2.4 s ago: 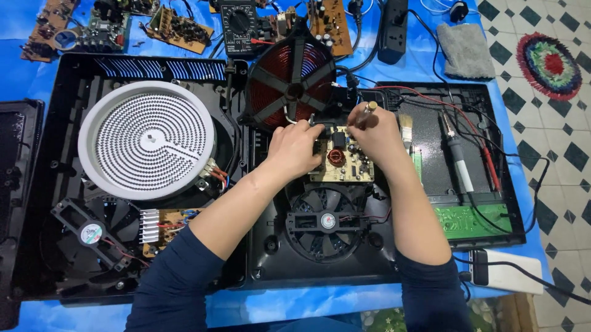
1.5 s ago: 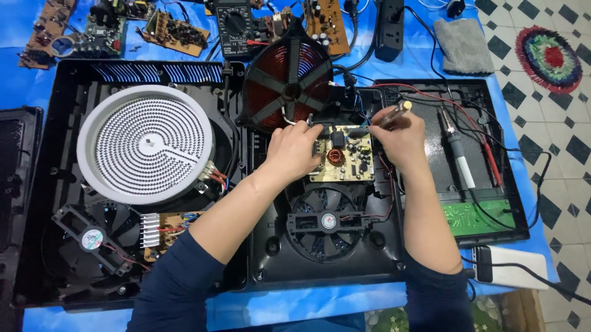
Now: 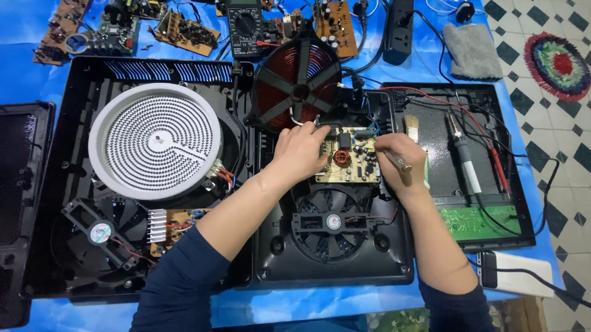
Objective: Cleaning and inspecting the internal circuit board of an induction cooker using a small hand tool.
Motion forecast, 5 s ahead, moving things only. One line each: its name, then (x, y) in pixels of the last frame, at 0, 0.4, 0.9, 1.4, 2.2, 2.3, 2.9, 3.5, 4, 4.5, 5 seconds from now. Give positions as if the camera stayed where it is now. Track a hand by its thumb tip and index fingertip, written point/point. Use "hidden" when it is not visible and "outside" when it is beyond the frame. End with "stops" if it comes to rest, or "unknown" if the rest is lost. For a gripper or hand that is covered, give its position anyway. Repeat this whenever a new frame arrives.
small screwdriver with clear handle and gold cap: (395, 160) (396, 157) (394, 161) (395, 159) (399, 165) (396, 165) (407, 159) (409, 150) (410, 141) (389, 144) (391, 143)
right hand: (377, 143)/(374, 150) (376, 142)/(374, 148) (376, 146)/(373, 152) (376, 143)/(372, 149) (381, 151)/(376, 156) (380, 151)/(376, 156) (382, 148)/(382, 151) (379, 142)/(385, 142) (383, 138)/(389, 140) (368, 140)/(371, 137) (369, 140)/(373, 138)

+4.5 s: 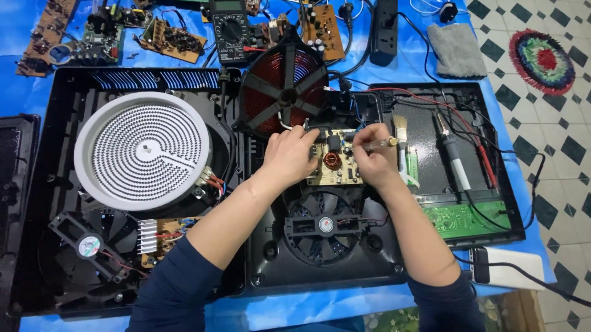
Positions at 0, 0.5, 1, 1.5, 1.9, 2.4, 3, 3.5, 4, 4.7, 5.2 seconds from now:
small screwdriver with clear handle and gold cap: (378, 145) (380, 143) (385, 142) (366, 158) (378, 158) (382, 136) (381, 138) (382, 138) (381, 141) (381, 141) (400, 143)
right hand: (357, 141)/(360, 138) (358, 141)/(362, 139) (367, 140)/(368, 141) (355, 148)/(353, 150) (362, 151)/(361, 153) (357, 139)/(367, 138) (361, 138)/(364, 142) (360, 139)/(365, 142) (354, 143)/(360, 146) (361, 141)/(364, 142) (376, 134)/(381, 131)

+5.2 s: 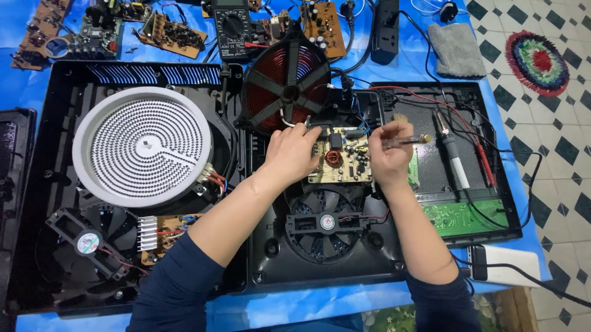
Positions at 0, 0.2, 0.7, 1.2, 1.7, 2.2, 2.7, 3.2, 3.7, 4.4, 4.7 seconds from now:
small screwdriver with clear handle and gold cap: (402, 141) (396, 142) (394, 138) (396, 131) (408, 131) (398, 135) (397, 134) (405, 132) (405, 131) (401, 132) (400, 133)

